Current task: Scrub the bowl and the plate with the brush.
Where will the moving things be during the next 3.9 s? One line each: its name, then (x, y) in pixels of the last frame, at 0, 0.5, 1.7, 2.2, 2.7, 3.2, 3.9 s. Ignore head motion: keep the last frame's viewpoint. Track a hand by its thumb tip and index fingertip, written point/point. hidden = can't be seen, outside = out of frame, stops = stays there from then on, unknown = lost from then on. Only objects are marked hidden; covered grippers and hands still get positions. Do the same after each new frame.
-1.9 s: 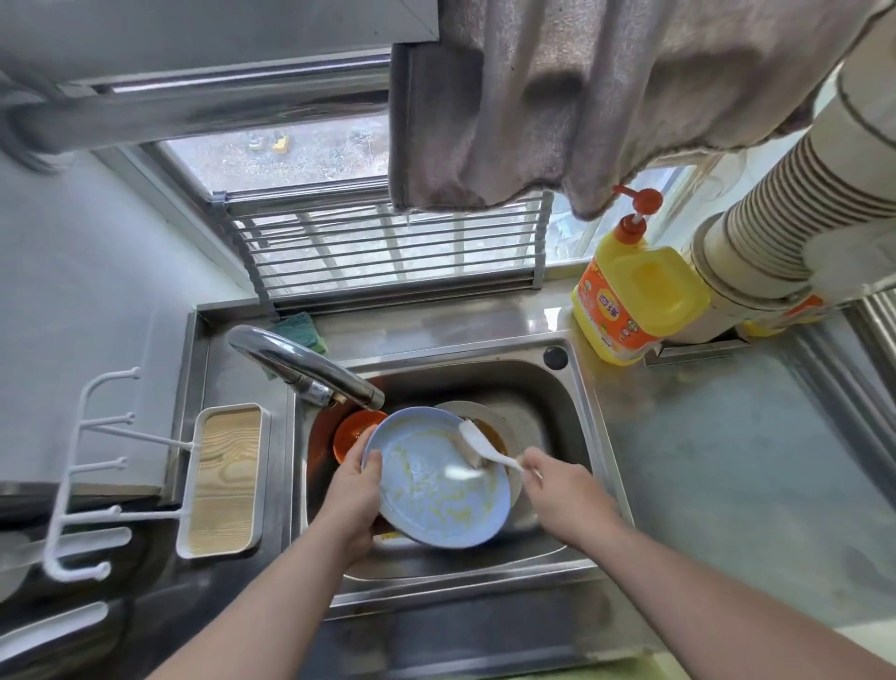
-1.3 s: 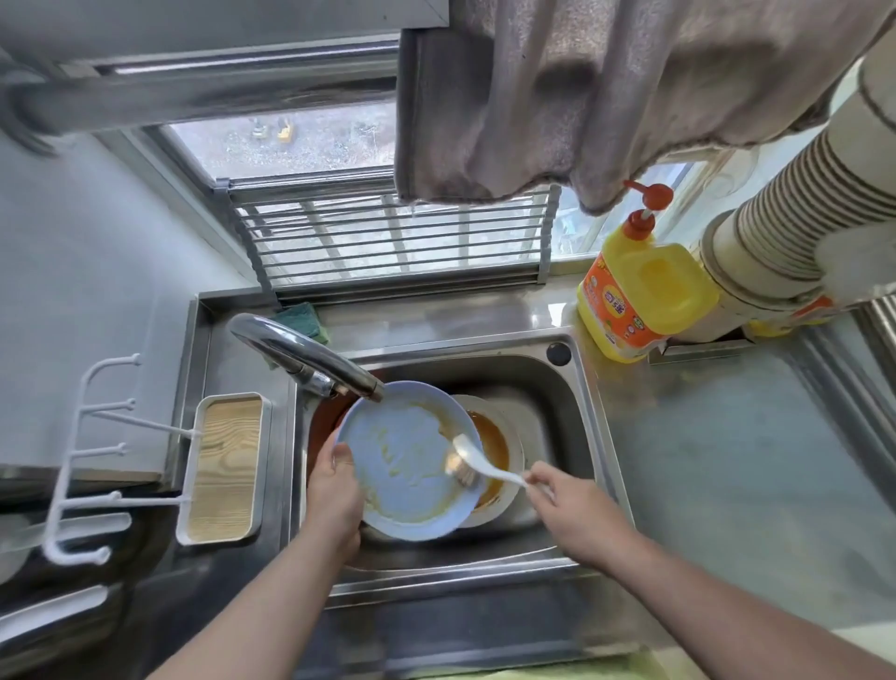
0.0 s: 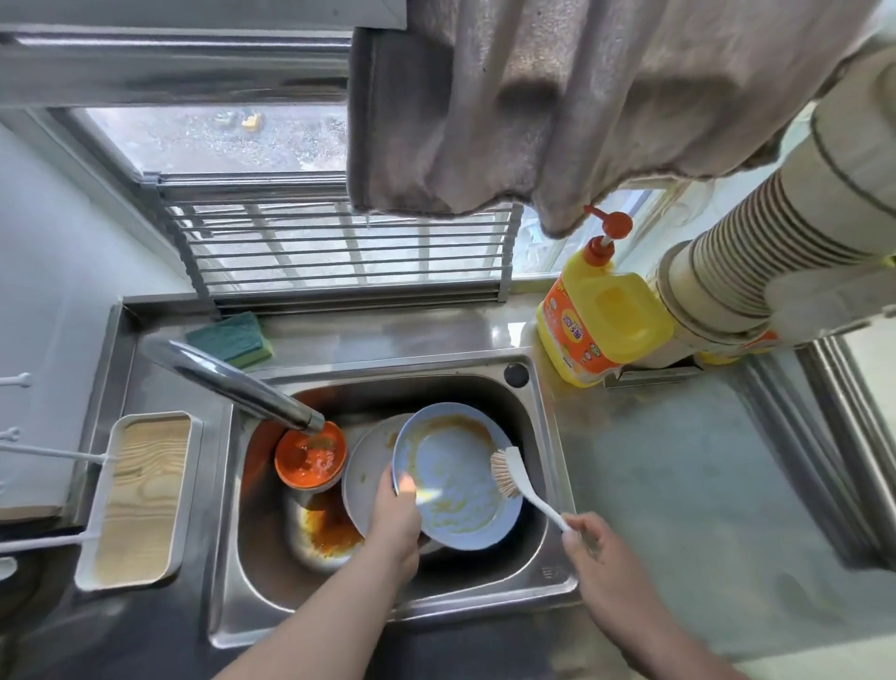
light blue plate: (458, 475) (476, 469) (377, 404) (401, 398) stops
white dish brush: (525, 487) (546, 473) (484, 504) (480, 508) (481, 513) (494, 496) (394, 486)
cream white plate: (367, 471) (367, 471) (367, 471) (367, 471) (367, 471) (419, 481) (320, 531)
left hand: (410, 475)/(410, 458) (464, 482)/(437, 440) (313, 422)/(319, 405) (335, 409)/(319, 397) (357, 506)/(343, 500) (356, 512)/(355, 480) (320, 493)/(343, 487)
right hand: (566, 534)/(553, 532) (582, 516)/(570, 506) (531, 554)/(521, 545) (521, 547)/(512, 543) (523, 547)/(512, 545) (532, 532)/(522, 530) (441, 487)/(438, 482)

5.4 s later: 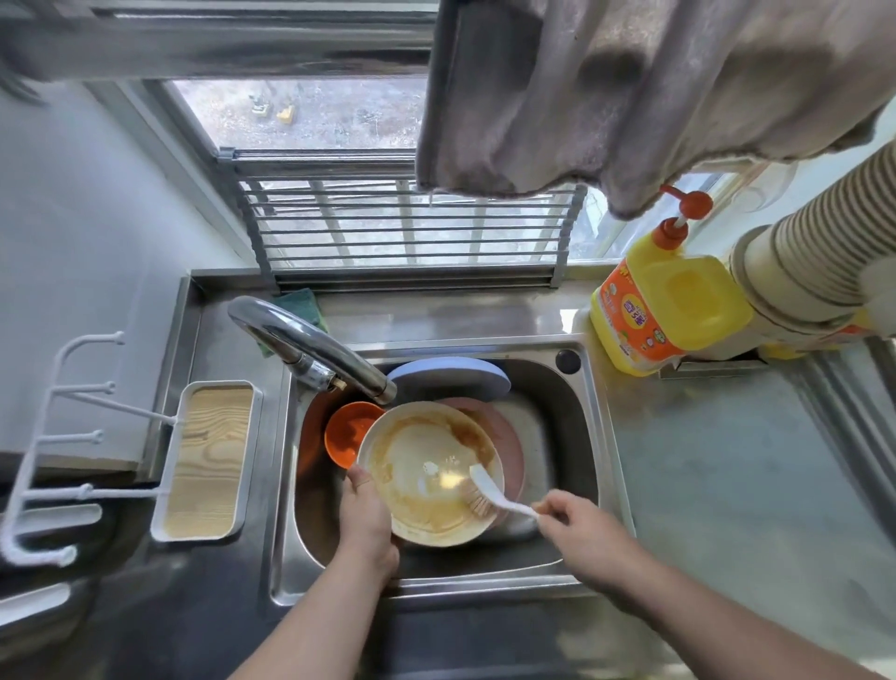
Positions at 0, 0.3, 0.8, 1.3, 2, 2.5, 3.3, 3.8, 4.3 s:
white dish brush: (497, 496) (458, 439) (490, 446) (488, 449) (504, 504) (493, 475) (468, 448) (476, 499) (432, 482)
cream white plate: (430, 472) (446, 484) (447, 477) (437, 477) (430, 482) (421, 476) (438, 486) (425, 470) (441, 467)
left hand: (351, 467)/(367, 457) (366, 477)/(384, 466) (371, 469)/(380, 459) (370, 475)/(372, 453) (362, 468)/(366, 459) (350, 471)/(358, 464) (366, 470)/(375, 455) (357, 458)/(359, 445) (362, 454)/(368, 441)
right hand: (541, 513)/(533, 519) (487, 459)/(478, 460) (518, 462)/(511, 468) (521, 466)/(515, 477) (549, 520)/(545, 525) (532, 491)/(529, 498) (500, 474)/(491, 480) (519, 527)/(512, 536) (480, 511)/(472, 513)

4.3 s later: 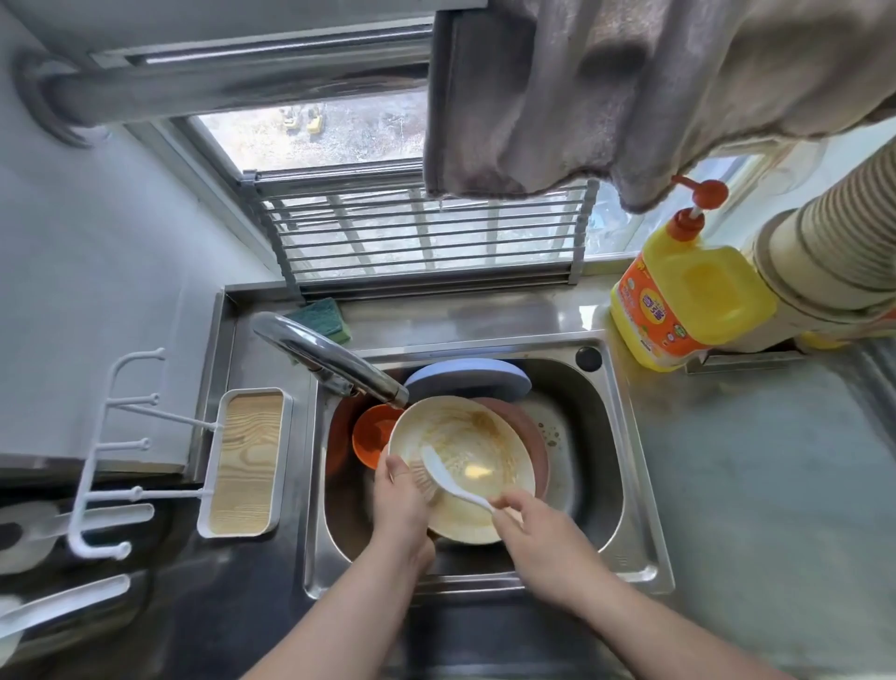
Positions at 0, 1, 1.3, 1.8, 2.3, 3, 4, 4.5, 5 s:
white dish brush: (451, 482) (518, 493) (482, 504) (563, 492) (556, 497) (602, 362) (620, 339) (618, 348) (620, 352)
cream white plate: (462, 467) (448, 474) (460, 491) (479, 455) stops
left hand: (385, 456)/(391, 443) (378, 464)/(387, 446) (401, 470)/(399, 456) (517, 483)/(525, 482) (563, 493)/(565, 515) (605, 358)/(622, 362) (616, 344)/(636, 353) (617, 353)/(640, 355) (620, 355)/(642, 362)
right hand: (498, 511)/(491, 512) (560, 521)/(554, 530) (523, 546)/(516, 553) (561, 529)/(536, 545) (563, 566)/(539, 564) (692, 182)/(673, 192) (680, 202)/(692, 208) (678, 208)/(686, 220) (751, 151)/(752, 136)

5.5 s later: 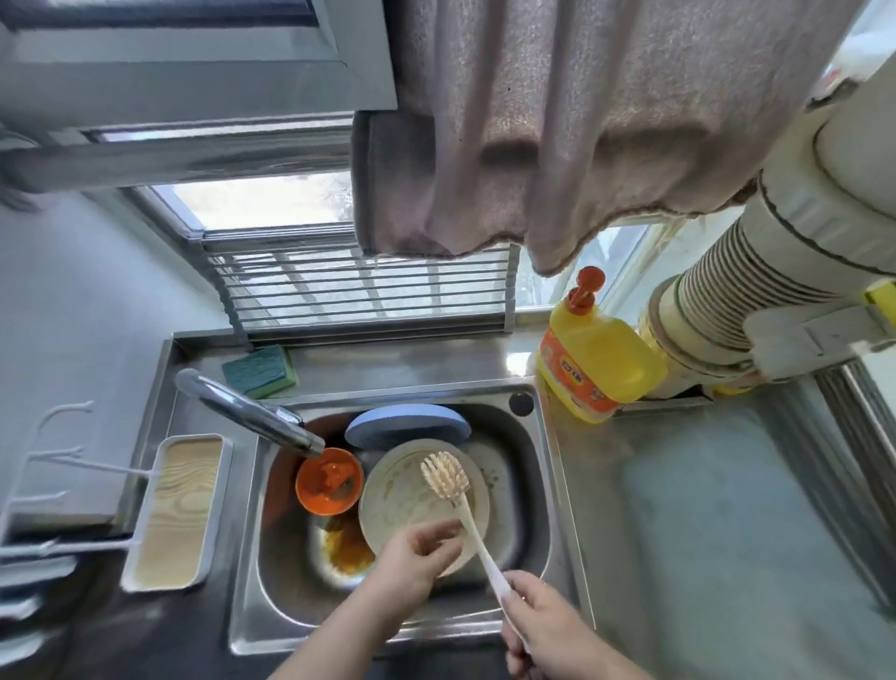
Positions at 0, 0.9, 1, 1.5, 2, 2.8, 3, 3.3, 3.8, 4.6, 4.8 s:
white dish brush: (472, 529) (470, 544) (468, 543) (461, 550) (477, 540) (518, 529) (513, 531) (477, 536) (445, 526) (442, 543) (357, 531)
cream white plate: (419, 502) (402, 532) (403, 529) (396, 531) (442, 525) (467, 517) (476, 503) (441, 519) (393, 528) (396, 520) (420, 524)
pink plate: hidden hidden hidden hidden hidden (388, 461) (381, 469) (298, 520) stops
left hand: (458, 545)/(466, 533) (331, 548)/(333, 539) (329, 537)/(336, 531) (323, 512)/(320, 501) (369, 539)/(367, 532) (417, 514)/(408, 510) (422, 514)/(409, 510) (391, 502)/(397, 485) (312, 495)/(348, 498) (316, 501)/(342, 495) (326, 510)/(355, 509)
right hand: (499, 592)/(490, 597) (518, 594)/(510, 618) (516, 593)/(508, 616) (507, 603)/(501, 624) (526, 593)/(519, 613) (560, 586)/(550, 601) (556, 585)/(547, 602) (541, 571)/(522, 551) (477, 571)/(464, 536) (470, 571)/(464, 573) (392, 572)/(386, 565)

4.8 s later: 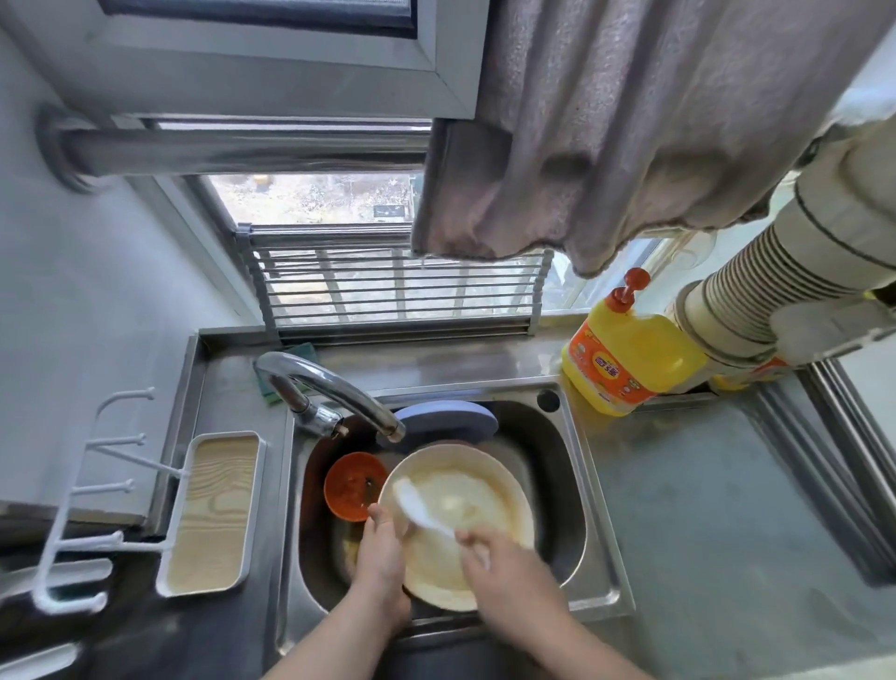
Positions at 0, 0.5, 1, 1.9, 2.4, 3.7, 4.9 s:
white dish brush: (423, 516) (482, 481) (500, 530) (503, 513) (485, 538) (550, 519) (527, 532)
cream white plate: (459, 517) (449, 513) (438, 511) (443, 509) (424, 508) (464, 436) (468, 448)
left hand: (371, 504)/(396, 504) (370, 496)/(386, 490) (363, 486)/(370, 484) (379, 495)/(380, 475) (355, 490)/(358, 473) (413, 449)/(428, 424) (422, 451)/(431, 437)
right hand: (464, 553)/(453, 548) (515, 514)/(510, 513) (537, 556)/(539, 567) (539, 531)/(534, 541) (523, 551)/(523, 561) (592, 568)/(580, 555) (567, 575)/(559, 548)

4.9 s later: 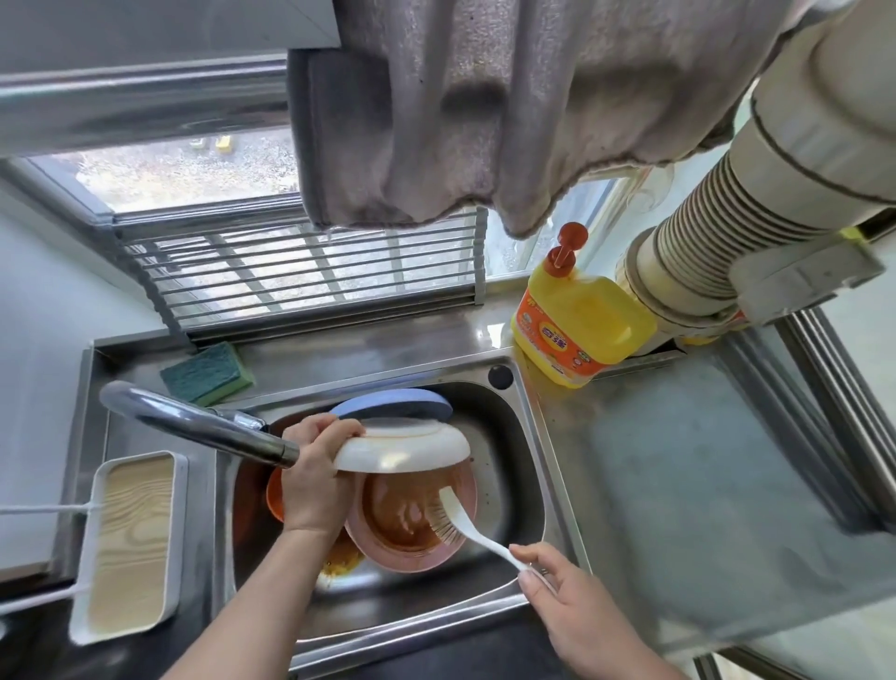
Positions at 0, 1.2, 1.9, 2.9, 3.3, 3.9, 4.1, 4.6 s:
white dish brush: (472, 531) (482, 534) (482, 510) (504, 565) (415, 569) (436, 498) (407, 595) (344, 518)
cream white plate: (400, 447) (370, 435) stops
pink plate: (410, 516) (407, 512) (389, 518) (401, 658) (380, 614) (448, 588) (395, 581) (288, 626)
left hand: (357, 452)/(364, 437) (360, 538)/(338, 536) (357, 514)/(349, 495) (420, 557)/(439, 497) (340, 476)/(345, 454) (322, 546)/(328, 533) (290, 549)/(302, 539) (291, 518)/(307, 508)
right hand: (517, 573)/(506, 547) (526, 575)/(514, 560) (526, 552)/(512, 542) (538, 614)/(528, 601) (476, 622)/(457, 596) (474, 517)/(461, 520) (464, 595)/(451, 594) (385, 558)/(381, 543)

